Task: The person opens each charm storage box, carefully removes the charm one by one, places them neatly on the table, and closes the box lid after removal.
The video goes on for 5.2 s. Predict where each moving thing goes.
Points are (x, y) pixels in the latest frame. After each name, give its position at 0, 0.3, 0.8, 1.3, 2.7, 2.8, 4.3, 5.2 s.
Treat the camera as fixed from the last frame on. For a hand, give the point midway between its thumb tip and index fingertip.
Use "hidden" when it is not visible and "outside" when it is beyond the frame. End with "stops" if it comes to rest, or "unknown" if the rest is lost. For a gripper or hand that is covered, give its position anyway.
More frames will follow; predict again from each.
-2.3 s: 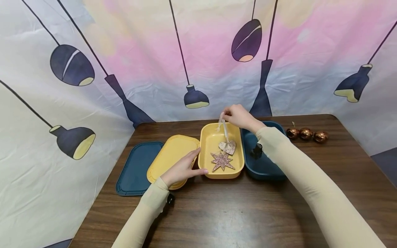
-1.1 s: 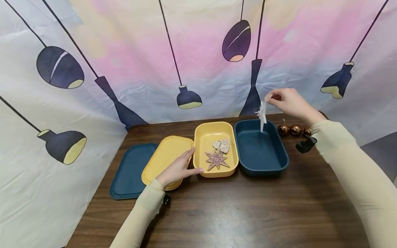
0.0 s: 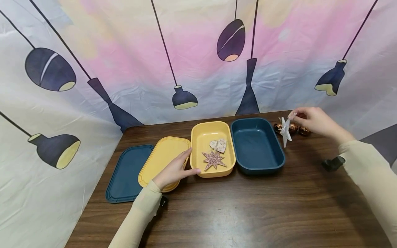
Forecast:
white star ornament: (285, 132) (283, 135) (288, 138) (289, 143) (294, 145) stops
right hand: (286, 118) (284, 123) (293, 126) (302, 139) (311, 143) (311, 144) (293, 112) (232, 115)

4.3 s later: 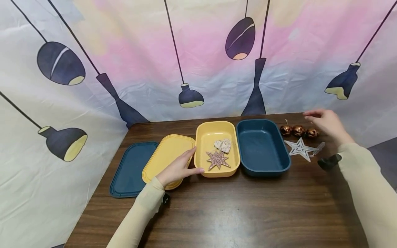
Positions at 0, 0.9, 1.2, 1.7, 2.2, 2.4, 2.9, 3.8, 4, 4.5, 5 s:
pink glitter star ornament: (218, 159) (218, 159) (218, 159) (218, 159) (218, 159) (218, 159) (217, 160) (218, 157) (218, 154) (218, 147) (215, 148)
right hand: (300, 114) (237, 115) (222, 124) (210, 141) (212, 151) (212, 153) (213, 152) (208, 143) (209, 140) (211, 136) (210, 134)

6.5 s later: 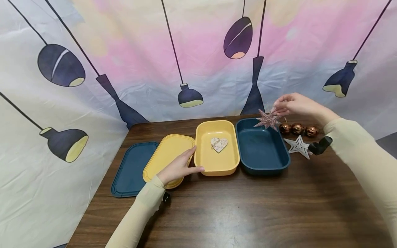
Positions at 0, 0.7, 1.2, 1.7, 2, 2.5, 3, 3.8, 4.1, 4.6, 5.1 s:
pink glitter star ornament: (269, 120) (294, 128) (304, 130) (306, 142) (306, 146) (308, 147) (309, 150) stops
right hand: (270, 105) (304, 116) (311, 118) (314, 132) (314, 134) (316, 136) (320, 143) stops

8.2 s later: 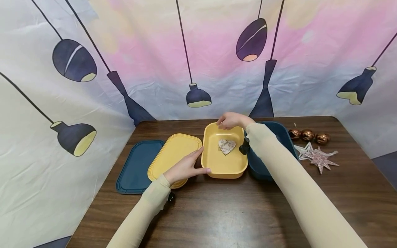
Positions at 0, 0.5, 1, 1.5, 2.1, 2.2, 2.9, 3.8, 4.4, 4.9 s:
white patterned heart ornament: (227, 146) (227, 146) (227, 146) (227, 146) (226, 147) (226, 147) (225, 147) (225, 138) (245, 125) (266, 121)
right hand: (213, 126) (213, 134) (215, 139) (217, 141) (219, 143) (219, 143) (220, 141) (219, 129) (239, 116) (262, 111)

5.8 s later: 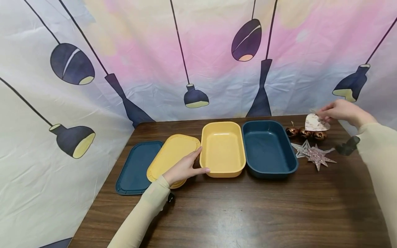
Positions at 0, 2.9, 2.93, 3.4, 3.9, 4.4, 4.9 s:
white patterned heart ornament: (316, 123) hidden hidden hidden (337, 158) stops
left hand: (201, 157) (201, 157) (201, 157) (201, 157) (199, 150) (175, 133) (149, 123)

